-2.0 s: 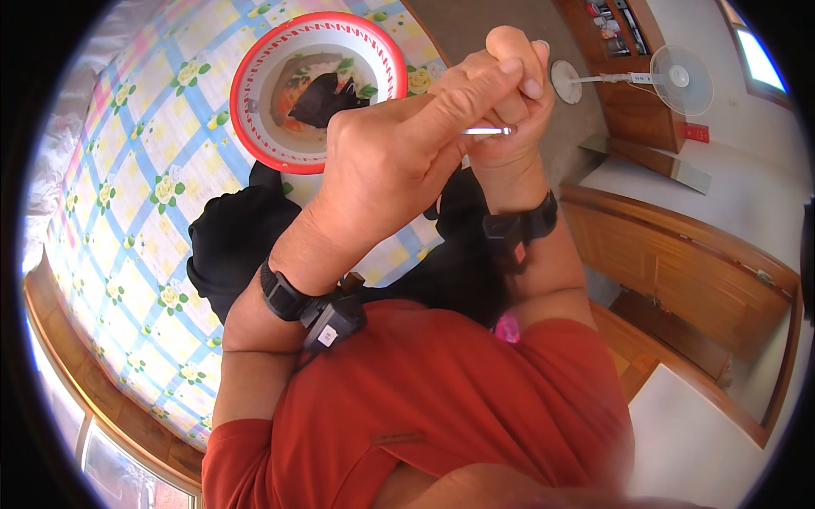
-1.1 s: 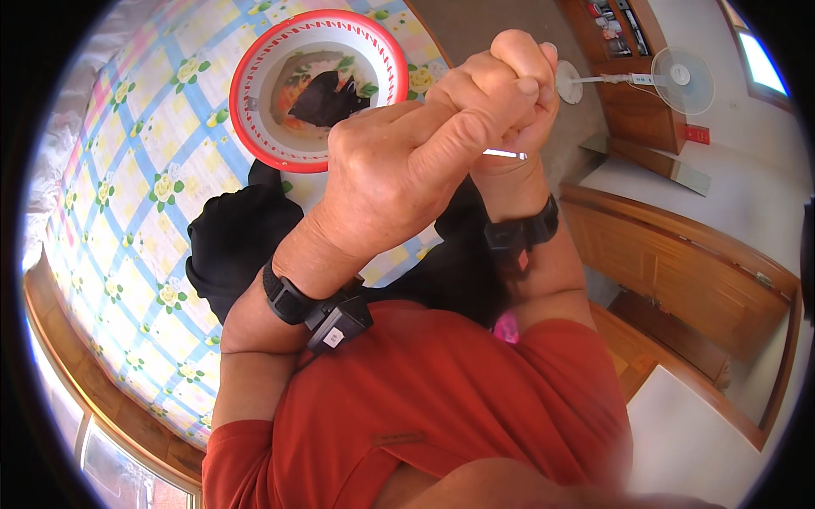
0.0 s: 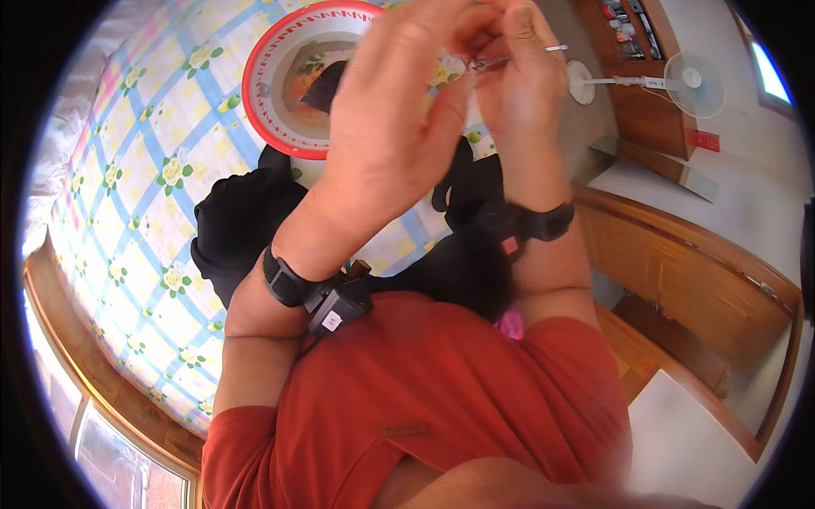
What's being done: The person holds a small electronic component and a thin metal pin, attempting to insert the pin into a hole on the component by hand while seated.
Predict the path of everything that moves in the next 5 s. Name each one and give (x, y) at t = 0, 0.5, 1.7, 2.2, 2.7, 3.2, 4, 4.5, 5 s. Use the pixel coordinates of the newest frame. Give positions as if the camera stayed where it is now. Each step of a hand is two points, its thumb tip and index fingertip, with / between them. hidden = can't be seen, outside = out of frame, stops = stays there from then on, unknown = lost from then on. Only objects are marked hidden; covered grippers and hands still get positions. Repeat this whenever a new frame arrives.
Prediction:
thin silver metal pin: (520, 56) hidden hidden hidden (512, 43) (460, 50) (434, 106) (442, 112) (435, 98)
left hand: (450, 53)/outside (512, 111)/(509, 59) (480, 102)/(495, 81) (472, 75)/(483, 46) (476, 89)/(480, 75) (430, 65)/(452, 61) (414, 104)/(428, 114) (423, 107)/(437, 118) (413, 98)/(428, 107)
right hand: (525, 6)/(468, 6) (517, 73)/(505, 115) (497, 91)/(484, 134) (500, 60)/(480, 114) (488, 15)/outside (476, 40)/(464, 44) (454, 106)/(445, 105) (460, 108)/(449, 111) (457, 101)/(441, 99)

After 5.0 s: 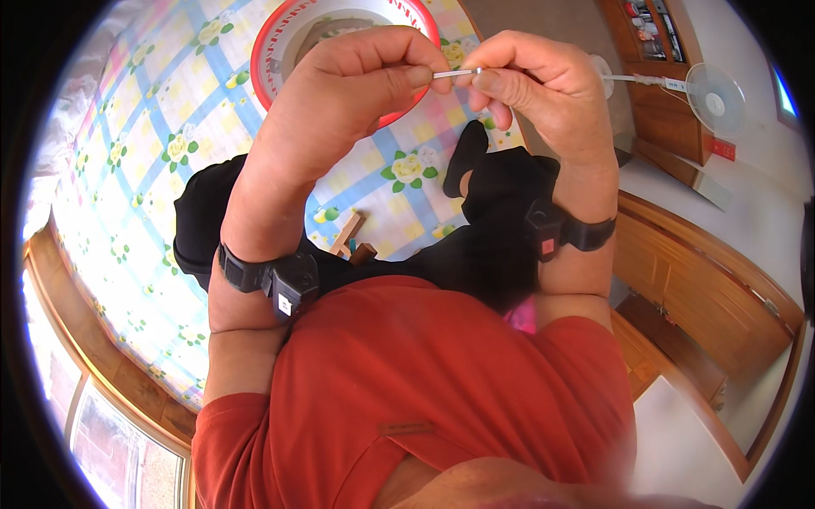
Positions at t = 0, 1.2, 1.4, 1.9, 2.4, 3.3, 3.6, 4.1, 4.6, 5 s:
thin silver metal pin: (453, 74) (455, 59) (454, 64) (464, 70) (463, 59) (456, 62) (457, 58) (458, 60) (456, 57) (455, 51)
left hand: (429, 72)/(444, 83) (426, 65)/(448, 70) (429, 68)/(448, 69) (451, 72)/(463, 82) (446, 62)/(462, 81) (447, 59)/(454, 81) (443, 58)/(455, 76) (446, 61)/(458, 76) (446, 61)/(454, 78) (442, 55)/(461, 71)
right hand: (477, 78)/(460, 75) (478, 59)/(465, 86) (481, 59)/(471, 85) (482, 70)/(484, 101) (465, 60)/(458, 94) (465, 55)/(459, 76) (460, 54)/(455, 69) (462, 58)/(456, 70) (459, 51)/(453, 76) (462, 43)/(453, 74)

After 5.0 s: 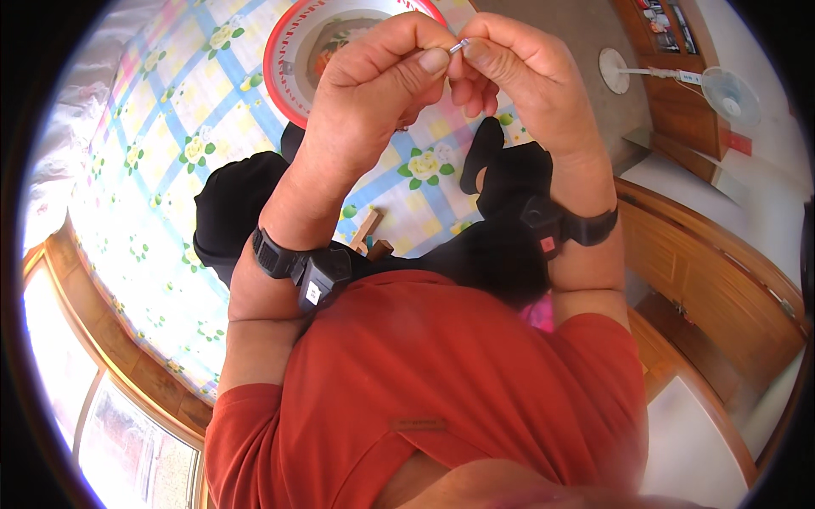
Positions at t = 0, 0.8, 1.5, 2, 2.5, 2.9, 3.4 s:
left hand: (443, 54)/(462, 68) (444, 59)/(451, 78) (441, 57)/(456, 70) (434, 50)/(449, 64) (433, 49)/(449, 59) (433, 47)/(452, 58) (433, 55)/(447, 66)
right hand: (462, 41)/(456, 72) (461, 51)/(457, 68) (467, 42)/(464, 75) (466, 37)/(463, 68) (467, 31)/(470, 73) (466, 32)/(468, 71) (464, 40)/(472, 76)

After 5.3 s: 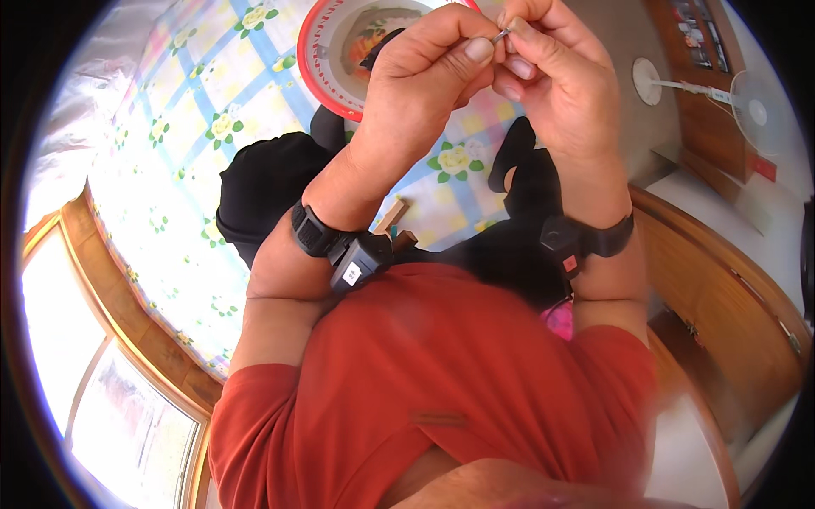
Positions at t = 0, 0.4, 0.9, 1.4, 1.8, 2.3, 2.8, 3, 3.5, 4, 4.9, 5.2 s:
thin silver metal pin: (499, 36) (501, 35) (502, 39) (506, 40) (502, 42) (503, 43) (494, 41) (493, 40) (494, 34) (491, 29) (490, 21) (500, 32)
left hand: (489, 43)/(505, 50) (483, 37)/(497, 41) (483, 41)/(502, 52) (491, 43)/(507, 60) (489, 46)/(503, 63) (482, 46)/(505, 58) (471, 37)/(496, 43) (468, 39)/(492, 51) (476, 35)/(497, 52) (482, 47)/(501, 55) (472, 29)/(484, 24) (481, 36)/(497, 37)
right hand: (520, 18)/(517, 21) (517, 28)/(511, 23) (517, 27)/(509, 23) (518, 28)/(512, 27) (509, 32)/(509, 30) (512, 27)/(506, 30) (501, 25)/(500, 25) (504, 21)/(503, 21) (504, 24)/(508, 22) (493, 15)/(495, 16) (499, 13)/(492, 19) (510, 16)/(501, 27)

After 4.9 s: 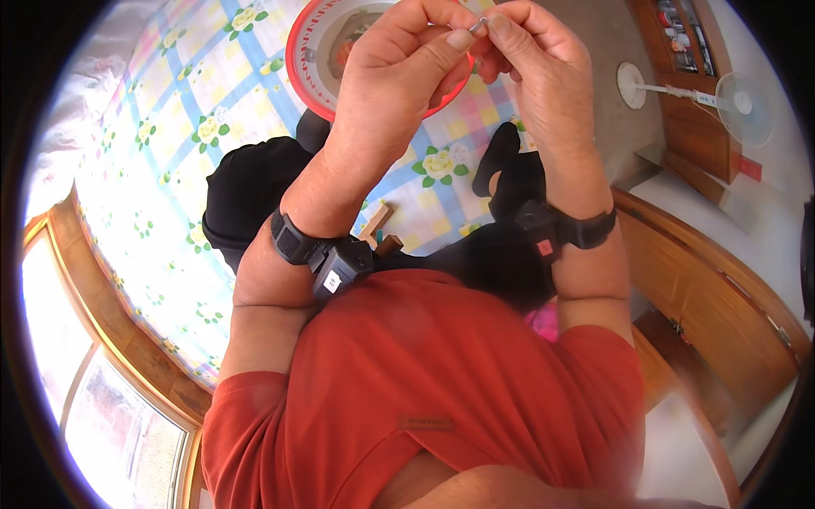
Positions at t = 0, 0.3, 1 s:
thin silver metal pin: (476, 25) (486, 37) (484, 43)
left hand: (459, 33)/(471, 29) (467, 41)/(483, 42) (465, 42)/(477, 45)
right hand: (486, 17)/(478, 24) (496, 21)/(487, 31) (494, 33)/(504, 62)

